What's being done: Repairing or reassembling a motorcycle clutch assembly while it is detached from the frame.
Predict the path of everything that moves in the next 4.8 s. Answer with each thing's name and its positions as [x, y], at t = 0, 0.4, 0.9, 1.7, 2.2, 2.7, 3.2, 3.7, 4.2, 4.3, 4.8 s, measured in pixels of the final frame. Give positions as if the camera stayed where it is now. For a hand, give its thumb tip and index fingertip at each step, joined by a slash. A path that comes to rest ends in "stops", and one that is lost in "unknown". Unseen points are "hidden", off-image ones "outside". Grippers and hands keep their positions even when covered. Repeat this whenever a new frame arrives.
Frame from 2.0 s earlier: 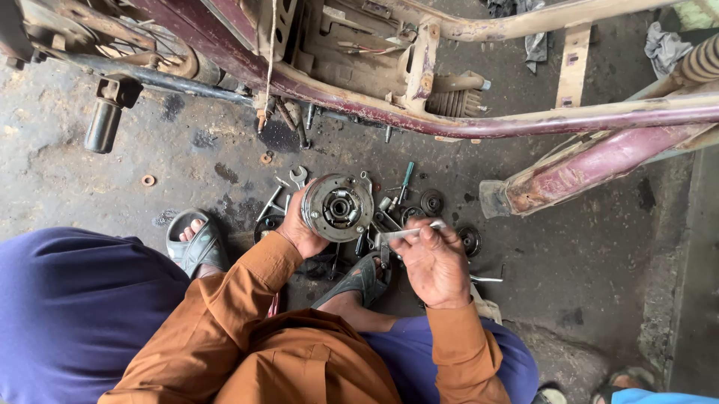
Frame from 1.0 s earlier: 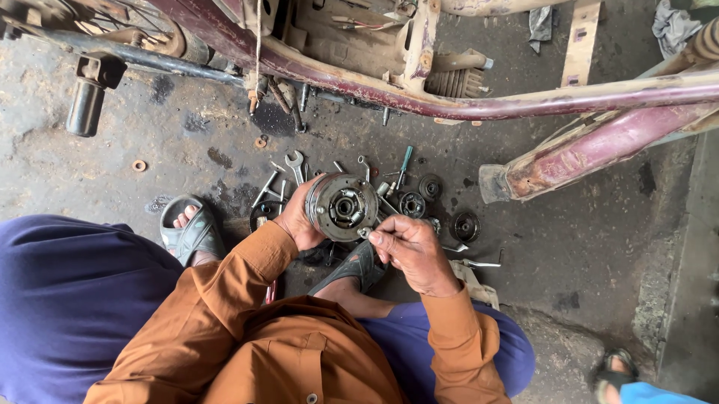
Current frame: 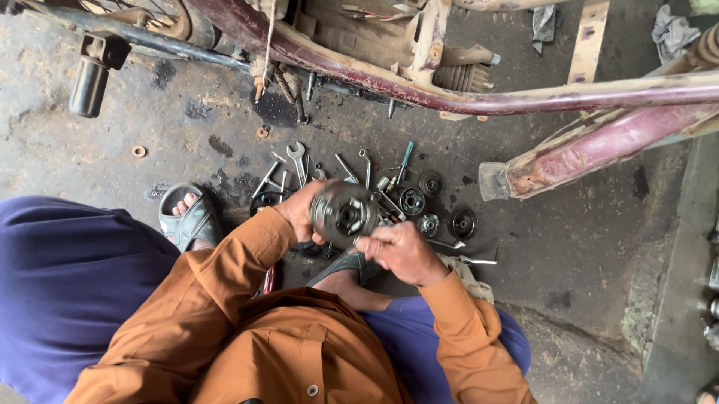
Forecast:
round metal clutch assembly: [344, 213] [344, 208] [345, 216] [344, 208] [326, 184] [346, 214] [329, 189] [341, 201] stops
small silver combination wrench: [364, 242] [371, 238] [361, 215] [383, 220] [356, 223] [385, 219] [370, 221] [376, 245] [388, 220] [393, 216] [394, 229]
left hand: [346, 192]/[363, 202] [344, 192]/[356, 186] [345, 196]/[357, 201] [336, 186]/[351, 186] [313, 159]/[329, 173] [341, 189]/[355, 194] [315, 163]/[331, 179] [329, 177]/[344, 185] [326, 169]/[339, 181] [333, 179]/[344, 184] [325, 169]/[341, 182]
right hand: [364, 241]/[366, 255] [382, 240]/[387, 242] [356, 220]/[360, 211] [402, 207]/[400, 207] [352, 251]/[351, 246] [384, 216]/[380, 213] [387, 234]/[384, 230] [360, 255]/[358, 243] [410, 217]/[407, 215] [408, 214]/[405, 211] [375, 222]/[375, 221]

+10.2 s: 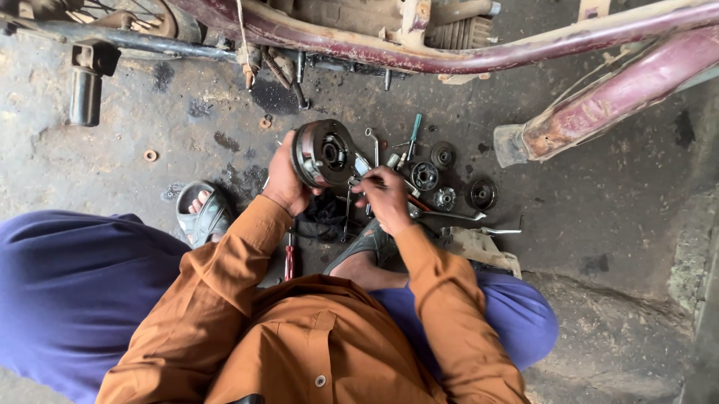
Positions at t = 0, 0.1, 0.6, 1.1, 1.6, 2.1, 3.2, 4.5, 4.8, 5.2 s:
round metal clutch assembly: [324, 154] [319, 153] [316, 153] [314, 142] [317, 154] [306, 143] [315, 153] [329, 167] [331, 171] [346, 189]
small silver combination wrench: [371, 191] [361, 187] [361, 201] [361, 211] [396, 148] [337, 189] [334, 195] [361, 198] [362, 200] [367, 216]
left hand: [297, 129]/[322, 133] [292, 128]/[319, 131] [288, 129]/[312, 138] [279, 122]/[312, 125] [291, 127]/[310, 126] [271, 122]/[298, 124] [290, 129]/[306, 130] [303, 142]/[317, 152] [312, 147]/[327, 152] [341, 167]/[348, 181]
right hand: [363, 182]/[363, 178] [355, 181]/[356, 179] [345, 185]/[345, 187] [363, 194]/[362, 190] [416, 155]/[412, 152] [359, 207]/[351, 200] [343, 208]/[329, 210] [343, 202]/[339, 180] [344, 205]/[340, 182] [352, 226]/[345, 205]

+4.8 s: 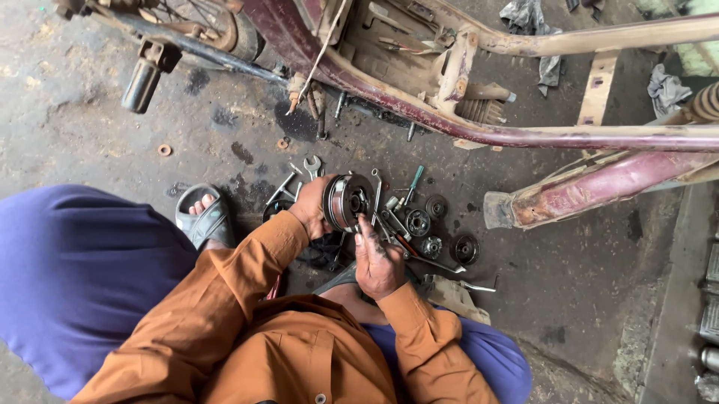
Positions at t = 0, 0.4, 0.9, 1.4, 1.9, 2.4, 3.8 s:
round metal clutch assembly: [348, 202] [359, 221] [351, 202] [348, 199] [352, 214] [344, 192] [348, 200]
small silver combination wrench: [379, 233] [385, 248] [366, 252] [361, 240] [371, 228] [365, 236] [378, 240]
left hand: [336, 177]/[349, 185] [358, 200]/[363, 215] [342, 175]/[352, 182] [336, 171]/[344, 178] [352, 184]/[360, 193] [333, 168]/[341, 175] [333, 172]/[341, 185]
right hand: [361, 235]/[362, 213] [368, 256]/[368, 235] [372, 250]/[359, 252] [364, 247]/[353, 249] [382, 216]/[383, 217] [368, 262]/[362, 253] [384, 244]/[383, 234]

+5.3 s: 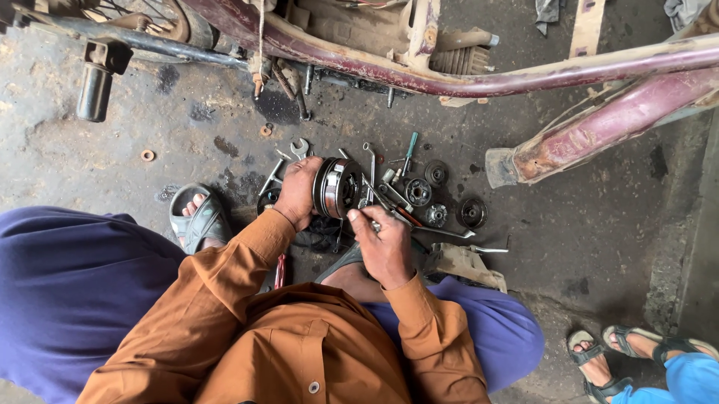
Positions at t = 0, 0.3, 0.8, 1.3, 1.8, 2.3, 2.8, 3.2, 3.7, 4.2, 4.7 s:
small silver combination wrench: [375, 226] [377, 228] [377, 226] [371, 228] [371, 229] [370, 228] [369, 227] [369, 228] [370, 227] [366, 229] [383, 211]
left hand: [321, 159]/[326, 171] [321, 162]/[326, 172] [322, 162]/[328, 173] [322, 163]/[329, 172] [322, 162]/[328, 173] [320, 162]/[326, 172] [319, 161]/[325, 172] [321, 163]/[326, 174] [320, 162]/[326, 173] [320, 163]/[326, 174] [307, 153]/[327, 162]
right hand: [353, 215]/[355, 214] [356, 213]/[356, 208] [355, 216]/[356, 214] [352, 218]/[354, 216] [352, 222]/[354, 213] [351, 222]/[351, 213] [351, 220]/[351, 213] [350, 219]/[351, 215] [352, 221]/[352, 211] [347, 223]/[351, 218] [369, 210]/[374, 206]

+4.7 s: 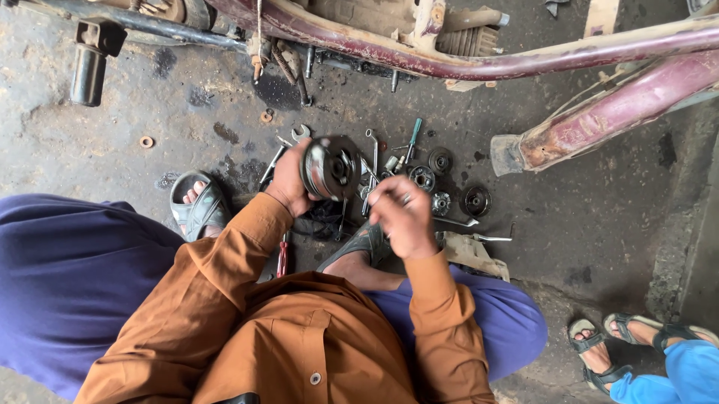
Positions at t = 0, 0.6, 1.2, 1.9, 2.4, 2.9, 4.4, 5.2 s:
round metal clutch assembly: [330, 168] [309, 150] [304, 156] [318, 146] [309, 138] [304, 138] [311, 156] [311, 170]
black-handled screwdriver: hidden hidden hidden hidden [363, 174] [347, 164] hidden hidden
left hand: [310, 138]/[330, 148] [285, 129]/[301, 137] [282, 136]/[300, 139] [290, 128]/[316, 138] [297, 126]/[317, 134] [290, 129]/[311, 137] [294, 124]/[323, 128] [302, 131]/[328, 139]
right hand: [373, 198]/[378, 194] [345, 195]/[347, 197] [345, 190]/[345, 193] [352, 208]/[361, 207] [366, 160]/[363, 162] [340, 167]/[344, 145] [329, 217]/[337, 208] [297, 245]/[295, 219]

